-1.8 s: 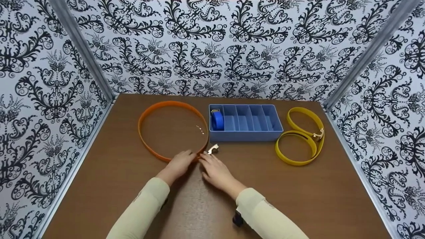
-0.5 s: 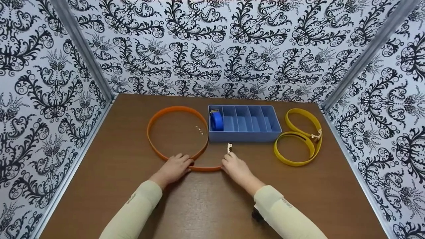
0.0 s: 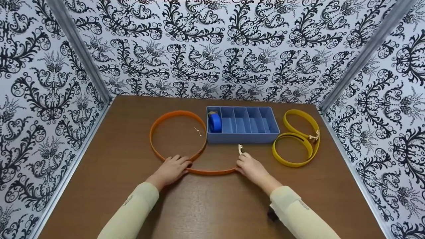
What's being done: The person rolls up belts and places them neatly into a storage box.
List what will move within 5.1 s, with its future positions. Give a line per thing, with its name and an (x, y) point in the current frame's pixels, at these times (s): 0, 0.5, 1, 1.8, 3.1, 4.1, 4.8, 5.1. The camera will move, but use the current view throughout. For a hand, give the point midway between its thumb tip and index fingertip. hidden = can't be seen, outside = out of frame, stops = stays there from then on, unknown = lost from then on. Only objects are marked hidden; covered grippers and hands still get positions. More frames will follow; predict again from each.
orange belt: (159, 119) (155, 137) (154, 141) (157, 148) (210, 166) (212, 172) (221, 173) (224, 172)
right hand: (238, 169) (252, 168) (245, 170) (248, 172) (282, 164) (223, 175) (232, 175) (239, 172)

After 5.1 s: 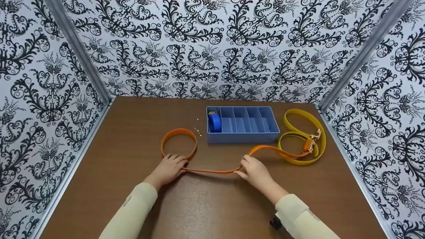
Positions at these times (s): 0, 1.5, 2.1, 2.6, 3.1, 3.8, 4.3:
orange belt: (224, 172) (231, 183) (233, 183) (244, 181) (243, 175) stops
left hand: (188, 168) (188, 167) (190, 167) (204, 165) stops
right hand: (239, 172) (291, 157) (292, 146) (296, 135) (298, 137) (290, 142) (273, 160)

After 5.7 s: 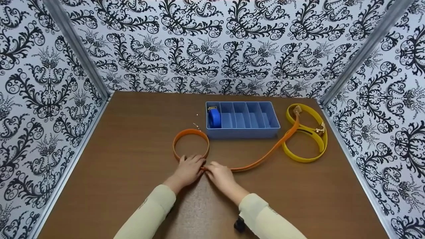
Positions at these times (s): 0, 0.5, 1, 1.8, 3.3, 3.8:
orange belt: (244, 169) (246, 170) (253, 168) (260, 157) (263, 161) (260, 156)
left hand: (206, 166) (205, 169) (201, 169) (196, 169) (198, 165) (197, 162)
right hand: (206, 172) (211, 175) (220, 179) (240, 175) (219, 170) (208, 168)

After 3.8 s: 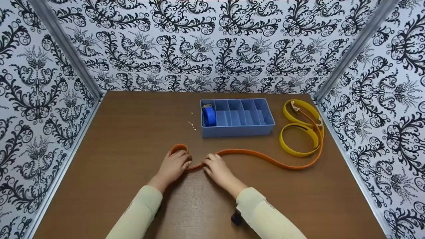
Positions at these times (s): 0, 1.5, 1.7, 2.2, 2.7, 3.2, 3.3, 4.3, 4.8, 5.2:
orange belt: (256, 153) (249, 144) (249, 142) (252, 135) (254, 136) (253, 135) (253, 135) (250, 138) stops
left hand: (192, 161) (184, 157) (182, 157) (187, 162) (192, 170) (199, 175) (199, 175) (204, 166) (204, 160) (201, 154)
right hand: (203, 167) (197, 178) (202, 178) (214, 165) (213, 159) (211, 157) (211, 157) (208, 157) (207, 165) (205, 163)

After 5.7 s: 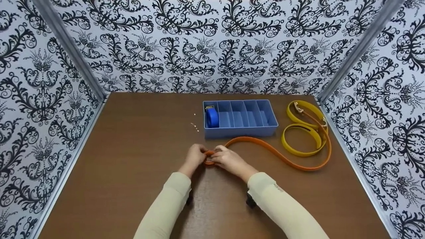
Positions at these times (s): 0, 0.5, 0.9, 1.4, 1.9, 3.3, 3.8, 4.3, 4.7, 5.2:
orange belt: (255, 141) (256, 142) (256, 141) (257, 144) (260, 151) (259, 157) (258, 158) (258, 151) stops

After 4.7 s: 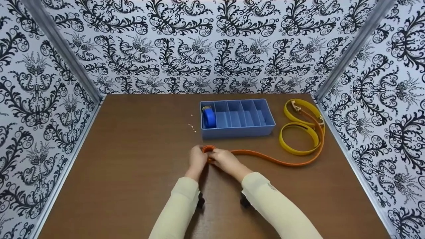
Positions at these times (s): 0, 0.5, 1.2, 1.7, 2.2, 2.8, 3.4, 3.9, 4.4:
orange belt: (256, 154) (256, 151) (254, 145) (254, 152) (253, 152) (258, 161) (254, 153) (254, 157) (262, 160)
right hand: (210, 162) (216, 161) (211, 165) (212, 166) (215, 162) (213, 165) (218, 162) (216, 163) (219, 165)

